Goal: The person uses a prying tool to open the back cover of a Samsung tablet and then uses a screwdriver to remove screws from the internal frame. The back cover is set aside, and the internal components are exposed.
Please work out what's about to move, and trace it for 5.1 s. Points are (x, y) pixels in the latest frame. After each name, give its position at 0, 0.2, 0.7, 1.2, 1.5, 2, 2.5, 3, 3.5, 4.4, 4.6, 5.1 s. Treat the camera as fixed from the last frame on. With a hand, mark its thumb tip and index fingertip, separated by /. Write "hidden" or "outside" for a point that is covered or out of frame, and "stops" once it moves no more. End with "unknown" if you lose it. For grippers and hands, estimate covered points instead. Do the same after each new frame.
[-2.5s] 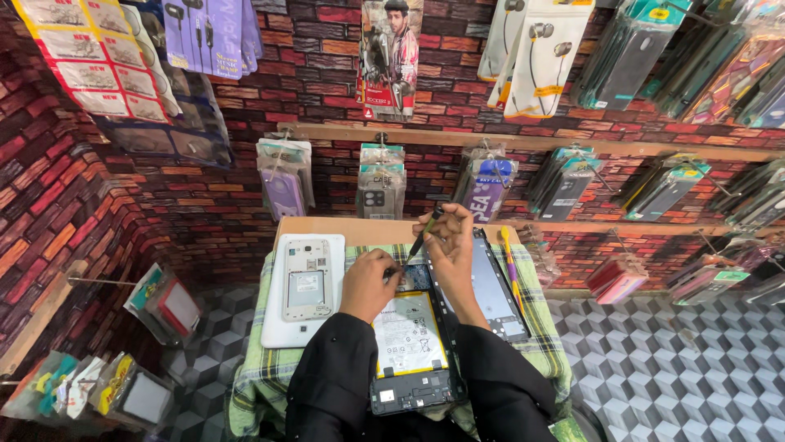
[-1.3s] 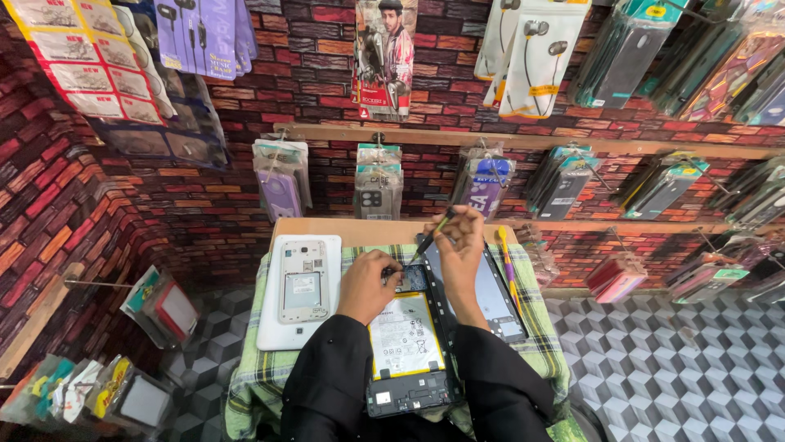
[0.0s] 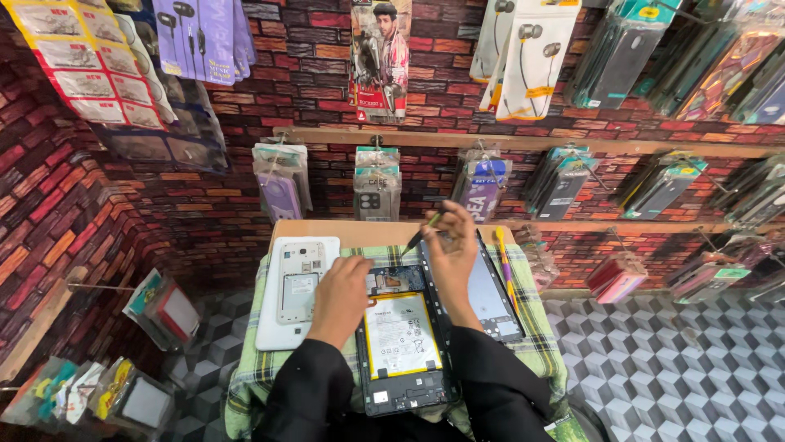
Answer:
black and green precision screwdriver: (421, 233) (406, 240) (397, 242) (396, 242) (395, 243) (393, 241) (388, 239) (384, 238) (390, 238) (392, 242) (396, 243) (445, 220)
left hand: (362, 285)/(370, 265) (363, 283)/(369, 270) (365, 282)/(367, 278) (366, 283)/(367, 278) (366, 283)/(367, 277) (365, 283)/(367, 279) (366, 284)/(367, 279) (365, 283)/(367, 278) (366, 283)/(368, 276) (376, 277)/(374, 273) (377, 275)/(377, 272) (392, 272)/(389, 264)
right hand: (425, 229)/(445, 205) (404, 241)/(418, 211) (395, 245)/(409, 220) (394, 244)/(408, 219) (393, 244)/(408, 220) (383, 248)/(403, 220) (376, 245)/(396, 213) (386, 249)/(386, 217) (380, 244)/(398, 213) (398, 244)/(405, 216) (390, 241)/(406, 217) (452, 219)/(478, 204)

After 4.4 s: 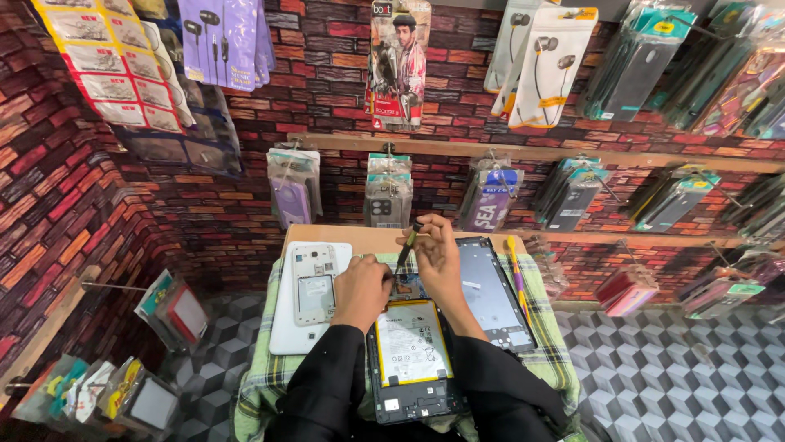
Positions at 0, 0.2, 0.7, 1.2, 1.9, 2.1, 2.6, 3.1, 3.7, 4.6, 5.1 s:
black and green precision screwdriver: (407, 247) (410, 248) (460, 226) (431, 242) (416, 254) (414, 254) (412, 260) (409, 258) (410, 263) (419, 264) (420, 262)
left hand: (390, 282)/(388, 278) (391, 280)/(391, 277) (405, 277)/(403, 269) (382, 278)/(388, 268) (384, 287)/(388, 279) (385, 288)/(388, 281) (386, 293)/(390, 283) (387, 296)/(390, 283) (395, 295)/(392, 288) (397, 296)/(395, 292) (395, 296)/(398, 293)
right hand: (412, 249)/(420, 221) (404, 246)/(421, 222) (467, 225)/(494, 211) (427, 236)/(446, 209) (407, 259)/(418, 233) (405, 261)/(416, 234) (410, 266)/(417, 243) (408, 276)/(411, 238) (402, 272)/(415, 245) (419, 267)/(430, 244) (416, 266)/(428, 240)

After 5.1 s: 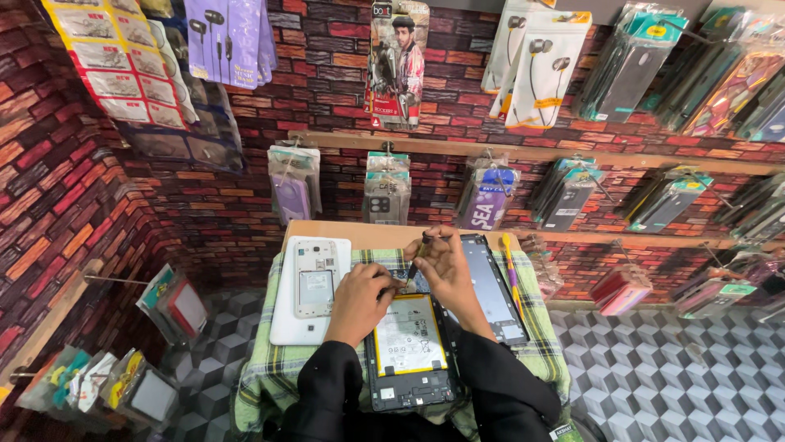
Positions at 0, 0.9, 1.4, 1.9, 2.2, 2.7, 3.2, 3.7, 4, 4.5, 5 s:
black and green precision screwdriver: (418, 258) (416, 259) (418, 256) (422, 253) (443, 238) (480, 234) (433, 245) (413, 254) (404, 263) stops
left hand: (394, 292)/(397, 288) (393, 291)/(396, 286) (395, 291)/(396, 286) (400, 294)/(396, 289) (403, 294)/(401, 289) (451, 298)/(453, 293) (364, 279)/(375, 271) (364, 285)/(368, 276) stops
right hand: (415, 262)/(427, 236) (415, 262)/(427, 238) (418, 260)/(428, 233) (424, 257)/(437, 226) (445, 238)/(470, 218) (486, 232)/(519, 228) (428, 245)/(456, 224) (405, 255)/(429, 230) (394, 266)/(417, 239) stops

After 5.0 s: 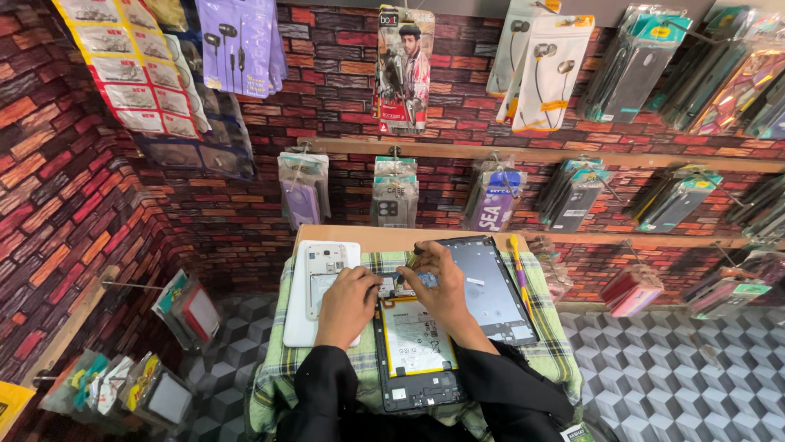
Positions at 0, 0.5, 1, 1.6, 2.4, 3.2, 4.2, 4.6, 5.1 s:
right hand: (400, 270)/(421, 244) (401, 272)/(421, 247) (400, 271)/(419, 244) (393, 272)/(416, 239) (400, 278)/(402, 245) (407, 275)/(411, 244) (406, 269)/(419, 245) stops

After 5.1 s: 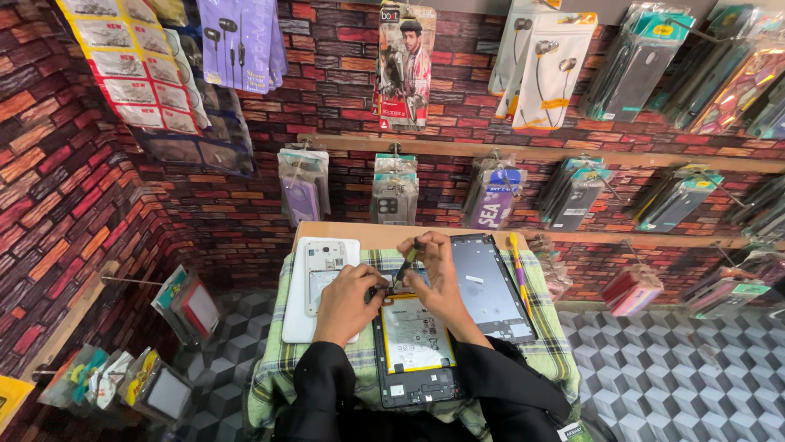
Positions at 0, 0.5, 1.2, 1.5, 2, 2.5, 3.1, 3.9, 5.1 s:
black and green precision screwdriver: (407, 262) (410, 260) (417, 255) (426, 250) (480, 240) (483, 239) (443, 250) (463, 247) (394, 243)
left hand: (383, 293)/(384, 288) (385, 293)/(385, 288) (387, 296)/(386, 294) (388, 296)/(383, 294) (430, 282)/(428, 278) (417, 277)/(417, 272) (393, 289)/(398, 281) (368, 278)/(371, 272) (364, 291)/(375, 258)
right hand: (405, 273)/(419, 242) (408, 267)/(426, 241) (415, 255)/(434, 227) (423, 249)/(447, 223) (486, 234)/(519, 232) (487, 233)/(518, 229) (431, 244)/(457, 228) (457, 238)/(484, 230) (383, 259)/(400, 224)

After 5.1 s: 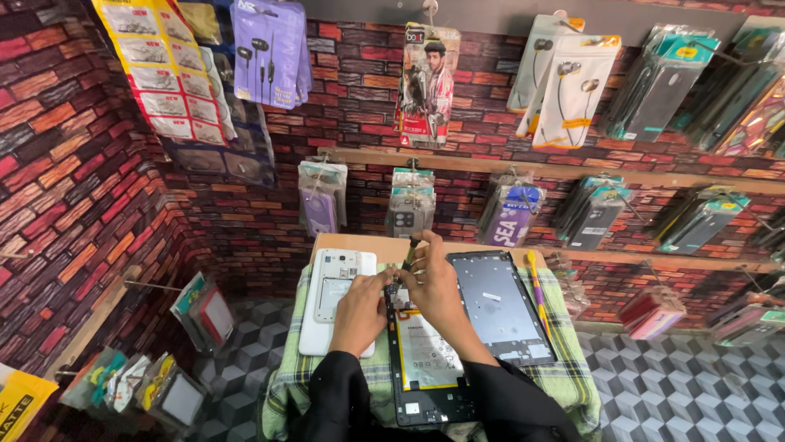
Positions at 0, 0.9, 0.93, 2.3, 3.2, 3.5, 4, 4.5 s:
left hand: (379, 303)/(391, 271) (381, 289)/(388, 276) (381, 289)/(388, 277) (385, 298)/(388, 288) (385, 299)/(389, 291) stops

